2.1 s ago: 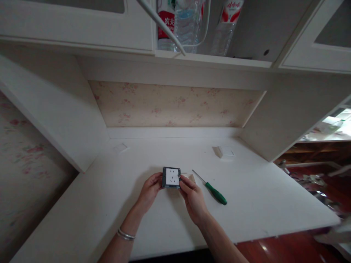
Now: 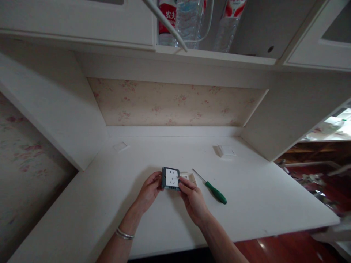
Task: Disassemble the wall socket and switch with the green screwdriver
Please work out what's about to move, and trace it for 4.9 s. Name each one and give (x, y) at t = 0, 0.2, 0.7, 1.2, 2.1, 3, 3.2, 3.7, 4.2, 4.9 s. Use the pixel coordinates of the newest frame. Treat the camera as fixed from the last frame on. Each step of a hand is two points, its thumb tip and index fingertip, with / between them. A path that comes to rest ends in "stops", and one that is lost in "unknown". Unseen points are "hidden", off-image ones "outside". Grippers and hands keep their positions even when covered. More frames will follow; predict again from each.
white socket module with dark rim: (171, 178) (172, 178) (171, 179) (172, 178) (168, 177) (172, 176) (171, 177) (171, 177) (165, 173) (162, 176)
left hand: (163, 179)/(164, 174) (165, 181)/(167, 178) (165, 180)/(166, 175) (166, 180)/(166, 176) (162, 176)/(165, 174) (167, 180)/(168, 176) (166, 180)/(168, 176) (163, 177)/(165, 174) (159, 176)/(159, 171) (155, 179)/(155, 182)
right hand: (180, 184)/(180, 178) (181, 184)/(179, 178) (179, 184)/(179, 177) (181, 183)/(179, 178) (177, 181)/(175, 176) (181, 180)/(178, 175) (181, 180)/(178, 175) (179, 181)/(177, 175) (170, 172)/(169, 172) (167, 177)/(164, 176)

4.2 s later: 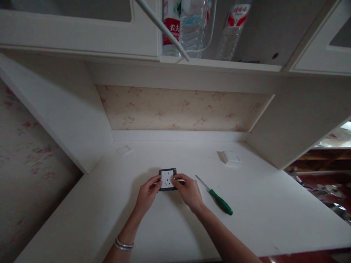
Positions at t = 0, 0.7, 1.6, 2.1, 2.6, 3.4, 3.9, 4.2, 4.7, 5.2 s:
white socket module with dark rim: (168, 179) (164, 183) (157, 176) (156, 174) (155, 176) (130, 149) (133, 142) stops
small metal screw: hidden hidden hidden hidden hidden hidden hidden (128, 152) (121, 157) (121, 155)
left hand: (162, 182)/(161, 177) (158, 185)/(157, 188) (151, 181)/(151, 186) (146, 172)/(149, 175) (151, 173)/(152, 176) (127, 150)/(127, 153) (132, 144)/(131, 146) (127, 151)/(127, 152) (120, 157)/(121, 157) (169, 223)/(175, 230)
right hand: (173, 179)/(172, 179) (170, 184)/(167, 182) (161, 185)/(155, 182) (162, 173)/(161, 174) (163, 173)/(159, 172) (166, 231)/(164, 233) (170, 228)/(166, 228) (168, 225)/(166, 224) (167, 222)/(166, 219) (167, 223)/(174, 222)

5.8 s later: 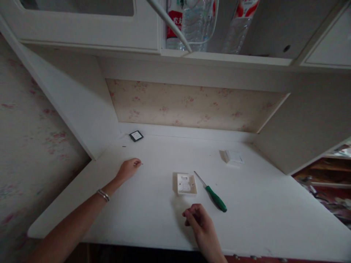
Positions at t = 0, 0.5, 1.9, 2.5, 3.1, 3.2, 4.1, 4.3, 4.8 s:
open cream mounting box: (186, 184) (186, 184) (148, 136) stops
dark switch body in white box: (234, 157) (234, 157) (234, 157) (235, 157) (224, 156) (214, 159) (178, 191) stops
white switch trim frame: (235, 156) (235, 156) (235, 156) (235, 155) (225, 154) (215, 157) (179, 189) (179, 189) (171, 173)
white switch rocker: hidden hidden (239, 153) hidden hidden hidden (182, 188) stops
white switch rocker: hidden hidden (233, 152) hidden hidden hidden (175, 189) stops
small metal screw: (142, 164) (129, 147) stops
left hand: (140, 163)/(141, 164) (128, 146)/(129, 147) (142, 142)/(146, 137) (159, 174)/(160, 171) (174, 210)/(179, 206) (175, 207)/(180, 199) (171, 203)/(169, 179) (171, 203)/(171, 179) (167, 183)/(163, 168)
right hand: (188, 211)/(189, 215) (194, 210)/(197, 217) (194, 209)/(197, 217) (230, 159)/(244, 156) (221, 159)/(233, 155) (212, 162)/(223, 156) (183, 203)/(189, 190) (186, 203)/(189, 191) (186, 201)/(188, 190)

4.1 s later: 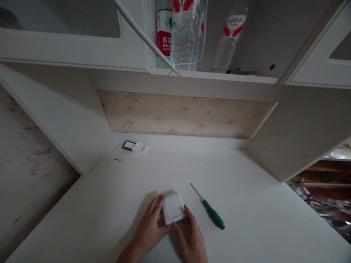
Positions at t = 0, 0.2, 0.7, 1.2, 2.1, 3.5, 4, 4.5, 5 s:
green screwdriver: (211, 210) (211, 210) (211, 210) (211, 210) (211, 210) (198, 205) (197, 203) (195, 203) (206, 206)
white switch trim frame: (174, 208) (174, 208) (165, 190) (149, 157) (156, 151) stops
left hand: (166, 224)/(164, 197) (166, 224)/(166, 196) (162, 201)/(158, 184) (149, 162)/(147, 159) (156, 159)/(157, 159) (176, 222)/(173, 197) stops
right hand: (178, 225)/(185, 208) (182, 225)/(185, 209) (182, 222)/(183, 208) (180, 223)/(180, 218) (219, 204)/(221, 195) (201, 203)/(203, 207) (199, 203)/(204, 207) (197, 200)/(203, 203) (202, 200)/(212, 211)

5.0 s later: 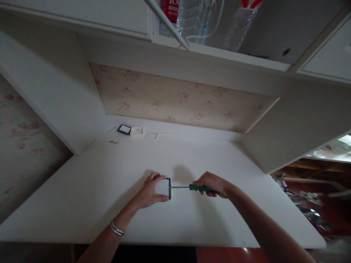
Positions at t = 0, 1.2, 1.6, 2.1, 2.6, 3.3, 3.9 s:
green screwdriver: (196, 188) (194, 192) (194, 191) (188, 190) (181, 189) (181, 190) (192, 200)
white switch rocker: (166, 188) (167, 187) (167, 184) (139, 156) (134, 141) stops
white switch rocker: (159, 188) (159, 187) (158, 184) (159, 186) (159, 186) (155, 183) (144, 158)
left hand: (167, 200)/(168, 179) (167, 201)/(168, 179) (168, 196)/(167, 177) (140, 162)/(140, 151) (147, 167)/(148, 159) (157, 194)/(159, 173) (146, 164)/(147, 154)
right hand: (193, 182)/(201, 192) (195, 194)/(198, 201) (195, 194)/(196, 199) (189, 192)/(188, 193) (182, 190)/(185, 193) (181, 190)/(184, 199) (192, 200)/(189, 202)

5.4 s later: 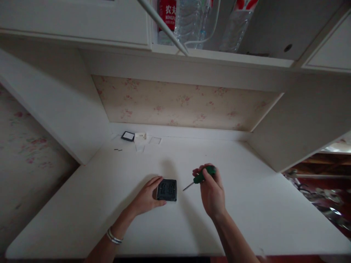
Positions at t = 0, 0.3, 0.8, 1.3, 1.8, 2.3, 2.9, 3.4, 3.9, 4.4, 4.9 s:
green screwdriver: (201, 177) (195, 174) (185, 173) (180, 172) (180, 172) (180, 172) (178, 172) (176, 170) (180, 171) stops
right hand: (205, 170)/(206, 167) (202, 159)/(194, 168) (188, 160)/(183, 169) (179, 155)/(178, 158) (172, 155)/(174, 162) (182, 148)/(177, 162) (174, 147)/(174, 153) (168, 155)/(169, 153) (177, 173)/(173, 167) (173, 170)/(173, 163) (174, 162)/(176, 162)

